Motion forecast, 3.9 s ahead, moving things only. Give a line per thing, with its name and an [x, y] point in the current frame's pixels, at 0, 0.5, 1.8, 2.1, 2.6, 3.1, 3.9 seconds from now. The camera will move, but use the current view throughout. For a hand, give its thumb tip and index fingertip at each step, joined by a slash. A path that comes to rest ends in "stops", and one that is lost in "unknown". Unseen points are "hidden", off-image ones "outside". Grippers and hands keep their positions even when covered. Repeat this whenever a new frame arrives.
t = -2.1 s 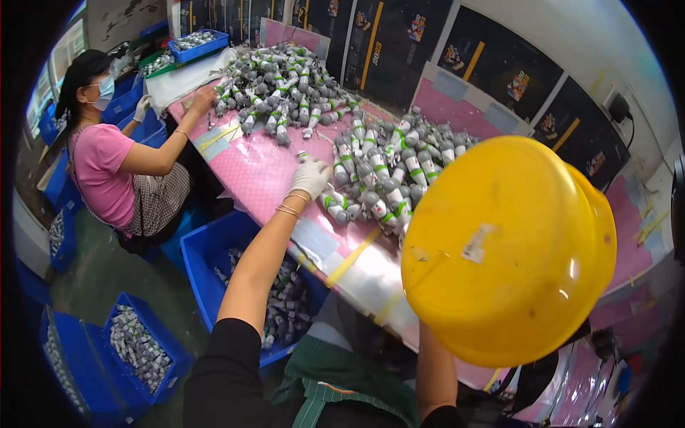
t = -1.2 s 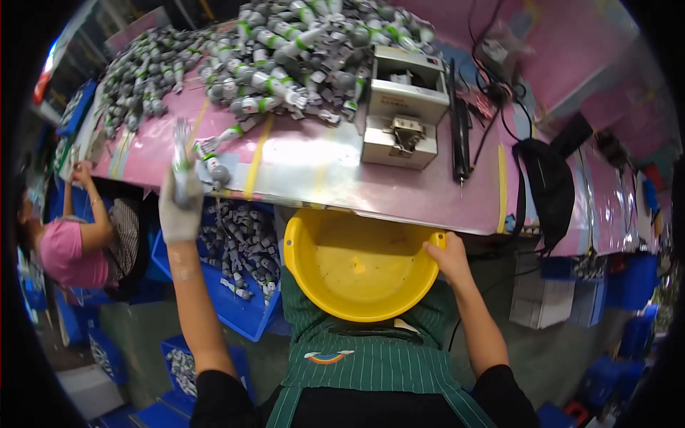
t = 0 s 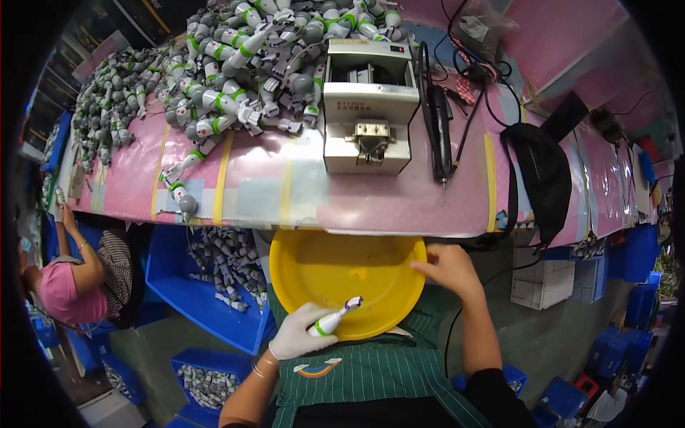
black electric screwdriver: [440, 126] [439, 121] [436, 120] [423, 146] [421, 162] [415, 152] [480, 118]
white and green toy arm: [330, 322] [353, 239] [360, 208] [359, 208] [359, 208] [360, 209] [355, 244]
left hand: [334, 342]/[333, 313] [341, 257]/[341, 230] [360, 218]/[353, 200] [360, 218]/[354, 198] [360, 222]/[352, 183] [361, 222]/[354, 189] [245, 199]/[222, 178]
right hand: [423, 272]/[427, 257] [434, 142]/[451, 111] [391, 124]/[400, 95] [375, 148]/[383, 117] [368, 169]/[380, 151] [373, 166]/[380, 149] [428, 107]/[436, 89]

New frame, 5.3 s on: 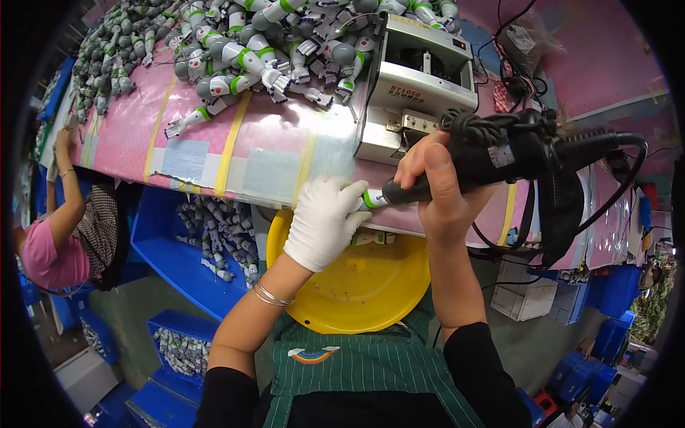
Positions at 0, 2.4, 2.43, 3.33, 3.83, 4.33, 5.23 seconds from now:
black electric screwdriver: [482, 164] [471, 153] [469, 154] [457, 161] [506, 103] [486, 152] [476, 188]
white and green toy arm: [370, 199] [355, 274] stops
white and green toy arm: hidden [368, 192] [368, 193] [368, 192] [352, 281] stops
white and green toy arm: hidden [259, 135] [259, 135] [259, 135] [268, 145] [376, 202] [374, 195]
left hand: [363, 216]/[365, 187] [364, 208]/[361, 184] [364, 207]/[362, 183] [371, 205]/[364, 177] [274, 159]/[271, 137] [373, 215]/[369, 195] [377, 214]/[368, 195]
right hand: [431, 145]/[432, 134] [418, 137]/[422, 134] [415, 138]/[419, 137] [413, 140]/[418, 134] [455, 77]/[463, 73] [437, 131]/[439, 129] [413, 171]/[441, 153]

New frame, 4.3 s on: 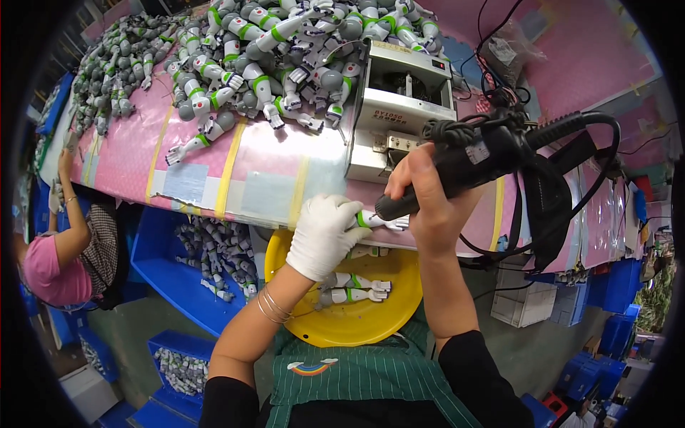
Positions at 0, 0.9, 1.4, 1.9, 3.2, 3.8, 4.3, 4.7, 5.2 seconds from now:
black electric screwdriver: [462, 166] [456, 200] [458, 192] [484, 116] [455, 183] [454, 187] [504, 164] [480, 118] [486, 148]
white and green toy arm: [366, 218] [364, 212] [360, 241] [342, 270] stops
white and green toy arm: [199, 141] [199, 141] [199, 141] [227, 147] [370, 216] [369, 214] [338, 300] stops
white and green toy arm: [210, 103] [210, 103] [210, 103] [210, 103] [210, 103] [210, 103] [210, 103] [216, 105] [225, 191]
left hand: [365, 232]/[360, 213] [369, 231]/[360, 214] [361, 236]/[352, 220] [228, 160]/[225, 145] [367, 229]/[367, 206] [369, 226]/[368, 205] [315, 229]/[316, 211] [222, 122]/[225, 98] [222, 200]/[215, 186]
right hand: [416, 150]/[418, 149] [397, 189]/[423, 170] [426, 178]/[428, 163] [439, 92]/[448, 86] [410, 168]/[415, 157] [411, 165]/[419, 155] [472, 138]/[472, 116] [431, 95]/[440, 89] [440, 131]/[445, 117]

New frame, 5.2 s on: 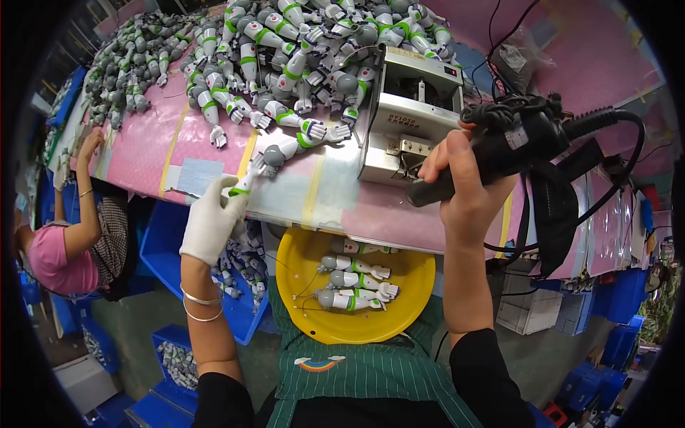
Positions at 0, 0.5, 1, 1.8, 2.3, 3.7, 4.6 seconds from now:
black electric screwdriver: [496, 153] [481, 174] [460, 184] [457, 203] [520, 146] [454, 188] [455, 186]
white and green toy arm: [241, 187] [367, 217] [373, 224] [376, 223] [349, 299] stops
white and green toy arm: [296, 143] [296, 143] [296, 143] [296, 143] [296, 143] [372, 216] [374, 216]
left hand: [238, 195]/[231, 182] [359, 232]/[361, 210] [371, 236]/[368, 213] [372, 234]/[369, 212] [335, 200]/[330, 178] [370, 228]/[368, 212] [370, 228]/[368, 212]
right hand: [452, 135]/[457, 122] [440, 157]/[444, 141] [413, 170]/[415, 176] [406, 179]/[422, 171] [477, 115]/[482, 102] [406, 173]/[417, 158] [406, 181]/[425, 156]

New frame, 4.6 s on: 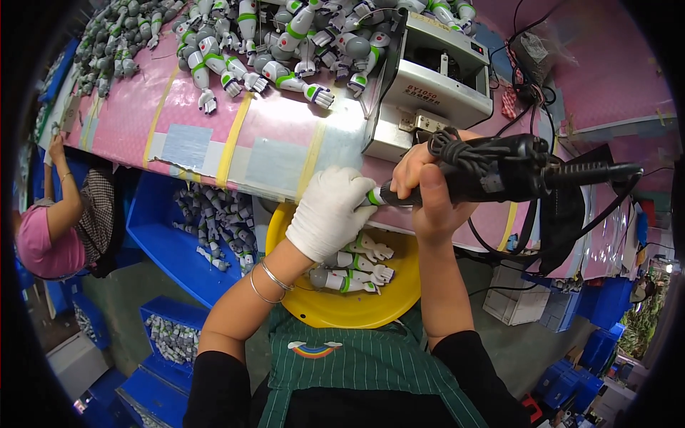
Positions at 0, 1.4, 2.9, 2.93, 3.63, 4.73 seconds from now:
black electric screwdriver: [476, 175] [529, 109] [473, 182] [472, 184] [461, 184] [567, 142]
white and green toy arm: [376, 196] [342, 283] [342, 283] [342, 283] [342, 283] hidden
white and green toy arm: [289, 80] [283, 98] [368, 200] [367, 201] [363, 191] [339, 254]
left hand: [369, 208]/[369, 190] [270, 94]/[275, 85] [366, 213]/[364, 191] [367, 213]/[365, 191] [351, 206]/[358, 179] [305, 119]/[307, 88]
right hand: [422, 164]/[444, 136] [480, 77]/[487, 76] [418, 165]/[436, 140] [420, 166]/[437, 141] [385, 182]/[420, 144] [539, 102]/[535, 88]

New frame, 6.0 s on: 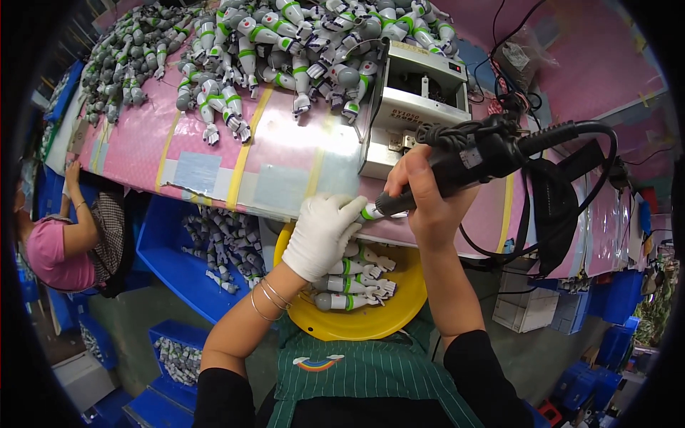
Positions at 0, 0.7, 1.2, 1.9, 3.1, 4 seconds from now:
black electric screwdriver: [458, 167] [455, 190] [481, 190] [494, 123] [453, 180] [455, 172]
white and green toy arm: [369, 212] [367, 209] [360, 249] [355, 258] stops
white and green toy arm: [227, 112] [227, 112] [227, 112] [264, 145] [362, 206] [366, 224]
left hand: [355, 226]/[363, 201] [356, 225]/[364, 199] [351, 257]/[355, 228] [261, 154]/[286, 128] [353, 220]/[355, 198] [348, 238]/[352, 219]
right hand: [409, 156]/[411, 165] [386, 184]/[417, 157] [456, 171]/[456, 148] [449, 106]/[455, 98] [393, 171]/[418, 150] [424, 154]/[427, 139]

